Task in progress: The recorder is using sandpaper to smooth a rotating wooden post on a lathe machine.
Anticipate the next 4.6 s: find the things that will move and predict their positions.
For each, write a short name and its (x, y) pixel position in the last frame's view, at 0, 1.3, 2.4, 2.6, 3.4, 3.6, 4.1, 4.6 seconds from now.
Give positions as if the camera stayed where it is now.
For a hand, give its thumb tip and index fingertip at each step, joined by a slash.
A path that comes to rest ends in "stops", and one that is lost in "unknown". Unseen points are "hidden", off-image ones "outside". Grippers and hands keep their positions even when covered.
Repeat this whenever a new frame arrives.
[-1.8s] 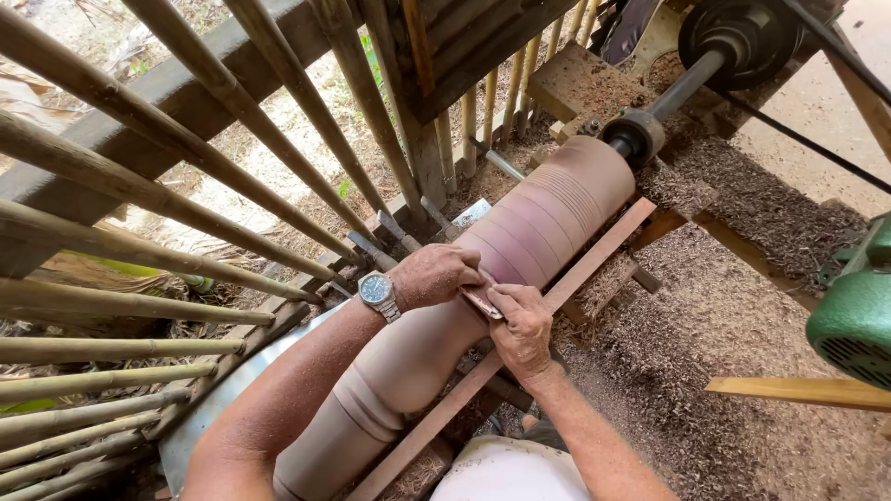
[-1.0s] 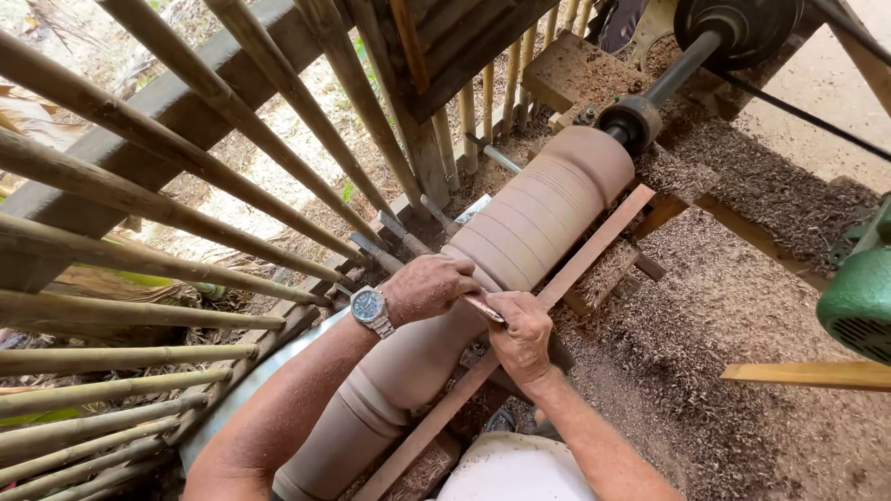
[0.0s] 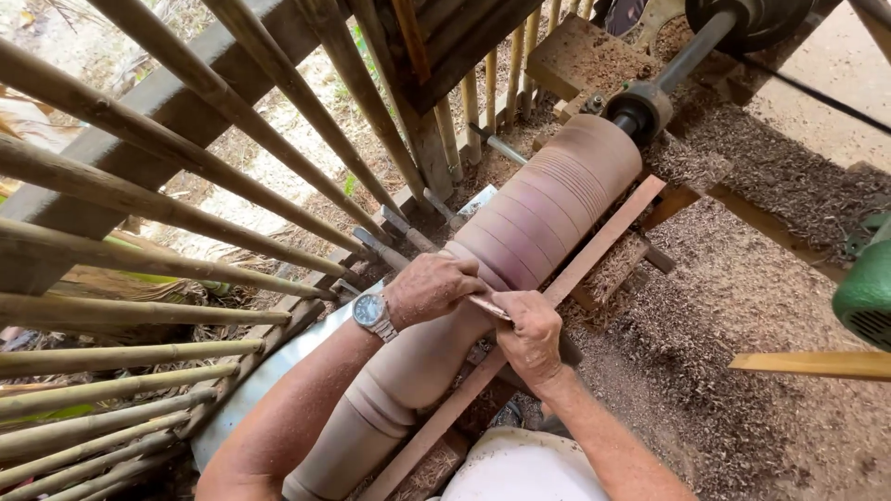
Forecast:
folded sandpaper sheet: (489, 305) (498, 259) (495, 283) (491, 279) (487, 273) (486, 265) (484, 258) (496, 268)
left hand: (467, 294)/(486, 292) (474, 274)/(475, 258) (471, 285)/(474, 273) (468, 282)/(473, 268) (465, 279)/(465, 263) (464, 276)/(462, 256) (463, 279)/(459, 258) (476, 274)/(478, 260)
right hand: (509, 315)/(496, 294) (491, 280)/(500, 270) (487, 292)/(502, 295) (484, 292)/(498, 290) (480, 288)/(494, 290) (477, 284)/(494, 286) (477, 280)/(487, 266) (503, 286)/(508, 279)

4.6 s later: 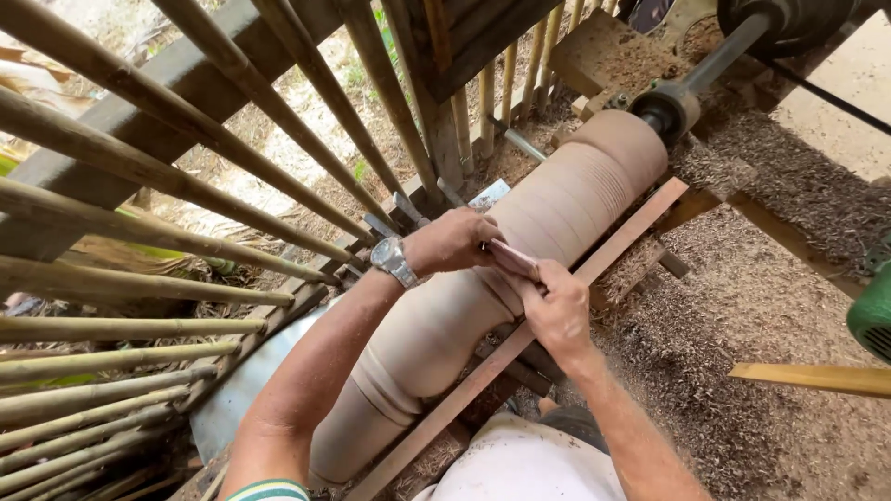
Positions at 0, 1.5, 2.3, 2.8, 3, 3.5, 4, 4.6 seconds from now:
folded sandpaper sheet: (514, 259) (497, 292) (496, 300) (505, 295) (502, 300) (495, 306) (483, 308) (517, 281)
left hand: (493, 263)/(497, 250) (479, 285)/(500, 278) (472, 294)/(491, 282) (489, 290)/(508, 278) (479, 292)/(498, 282) (476, 298)/(497, 286) (462, 300)/(487, 285) (496, 275)/(516, 265)
right hand: (521, 277)/(525, 271) (518, 311)/(510, 283) (519, 321)/(506, 289) (524, 301)/(518, 282) (525, 316)/(514, 285) (520, 326)/(506, 292) (511, 324)/(497, 292) (539, 303)/(529, 268)

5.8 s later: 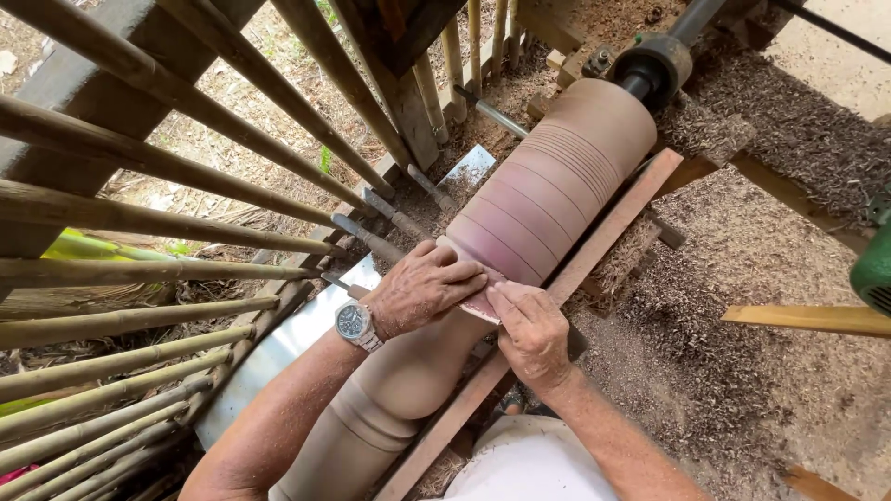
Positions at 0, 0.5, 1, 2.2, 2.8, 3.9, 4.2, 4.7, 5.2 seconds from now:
folded sandpaper sheet: (482, 302) (498, 266) (501, 254) (503, 251) (495, 243) (545, 323) (538, 335) (494, 430) outside
left hand: (460, 300)/(485, 277) (478, 269)/(486, 255) (482, 256)/(490, 240) (489, 257)/(482, 243) (479, 244)/(490, 231) (432, 325)/(393, 308) (435, 328)/(391, 309) (467, 438)/(477, 411) outside
right hand: (512, 321)/(494, 285) (512, 278)/(509, 266) (507, 264)/(510, 252) (504, 267)/(519, 266) (502, 258)/(513, 258) (543, 345)/(548, 326) (552, 350)/(554, 358) (515, 402)/(496, 389) (475, 494)/(468, 480)

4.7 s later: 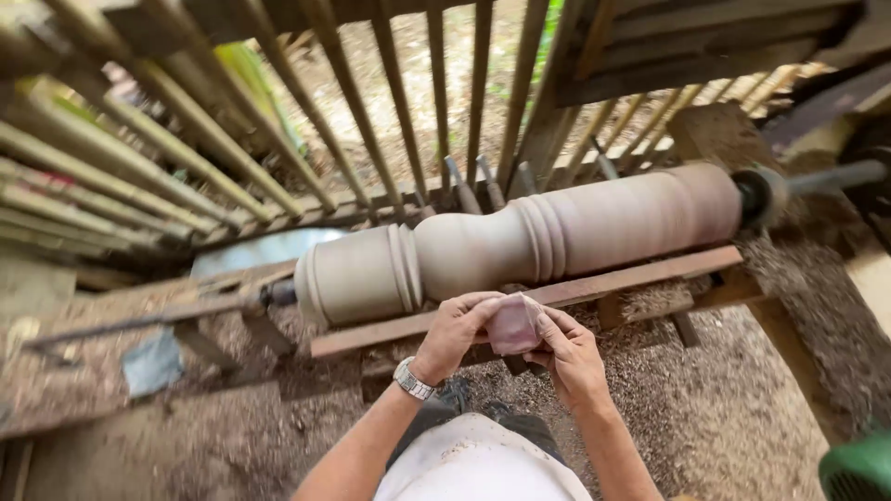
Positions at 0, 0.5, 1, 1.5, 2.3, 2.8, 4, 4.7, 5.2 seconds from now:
folded sandpaper sheet: (512, 324) (334, 465) outside outside (170, 477) (213, 424) (415, 208) (422, 212) (431, 210)
round sanding disc: hidden (454, 379) (298, 453) (187, 412) (85, 403) stops
left hand: (499, 306)/(512, 302) (322, 472)/(314, 444) outside outside (175, 487)/(201, 461) (225, 431)/(249, 411) (421, 204)/(410, 214) (429, 210)/(421, 216) (440, 194)/(434, 214)
right hand: (540, 318)/(527, 308) (448, 381)/(444, 376) (243, 479)/(247, 467) (108, 434)/(113, 423) outside/(128, 484) (202, 479)/(178, 439) (421, 253)/(387, 240) (415, 251)/(405, 248) (443, 254)/(407, 244)

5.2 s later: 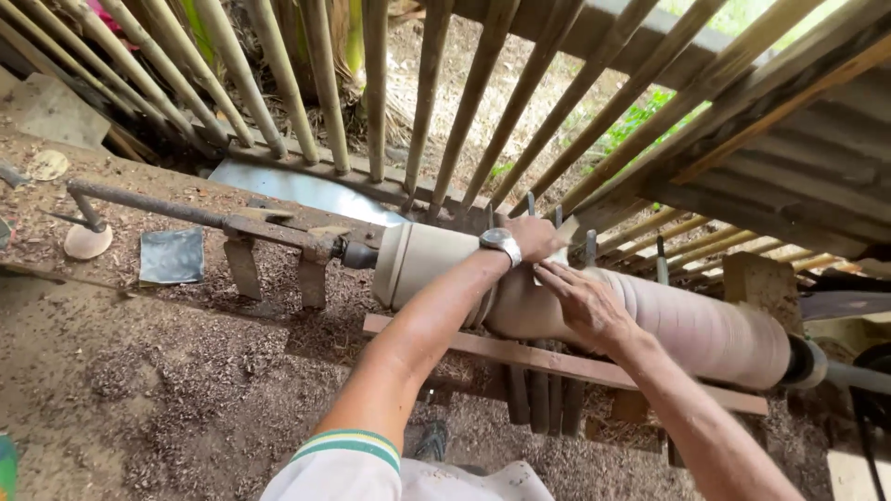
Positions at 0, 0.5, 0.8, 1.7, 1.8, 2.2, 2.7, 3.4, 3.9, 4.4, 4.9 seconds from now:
folded sandpaper sheet: (561, 244) (546, 247) (543, 248) (549, 247) (550, 244) (537, 208) (521, 228) (533, 239) (537, 246) stops
left hand: (566, 229)/(543, 241) (551, 229)/(530, 239) (548, 230)/(527, 239) (552, 239)/(530, 239) (551, 239)/(535, 239) (546, 198)/(530, 212) (514, 220)/(508, 220) (526, 232)/(520, 236) (534, 238)/(524, 239) stops
right hand: (568, 296)/(539, 269) (518, 282)/(513, 277) (515, 278)/(512, 273) (522, 288)/(515, 273) (527, 285)/(520, 269) (545, 252)/(521, 231) (513, 276)/(509, 263) (505, 277)/(503, 260) (511, 275)/(511, 256) (523, 274)/(524, 251) (527, 281)/(528, 251)

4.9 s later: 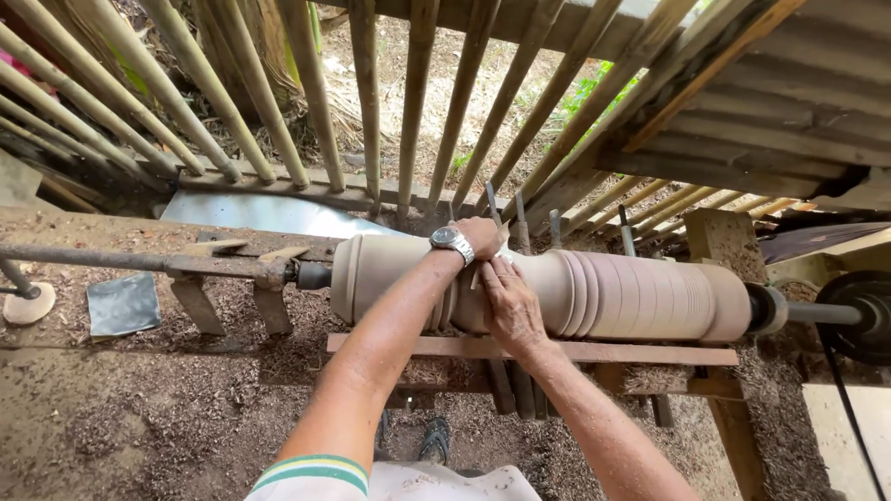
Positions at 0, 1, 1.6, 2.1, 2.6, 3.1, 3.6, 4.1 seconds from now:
folded sandpaper sheet: (503, 255) (525, 263) (540, 265) (534, 272) (544, 272) (551, 270) (558, 257) (563, 226)
left hand: (500, 238)/(487, 241) (511, 245)/(506, 244) (523, 250)/(516, 245) (525, 242)/(520, 240) (537, 242)/(531, 242) (550, 236)/(545, 242) (564, 216)/(549, 233) (565, 210)/(549, 225)
right hand: (490, 288)/(486, 258) (511, 300)/(511, 270) (502, 312)/(530, 267) (554, 310)/(546, 267) (565, 310)/(561, 264) (570, 299)/(566, 262) (576, 284)/(575, 251) (574, 269)/(553, 254)

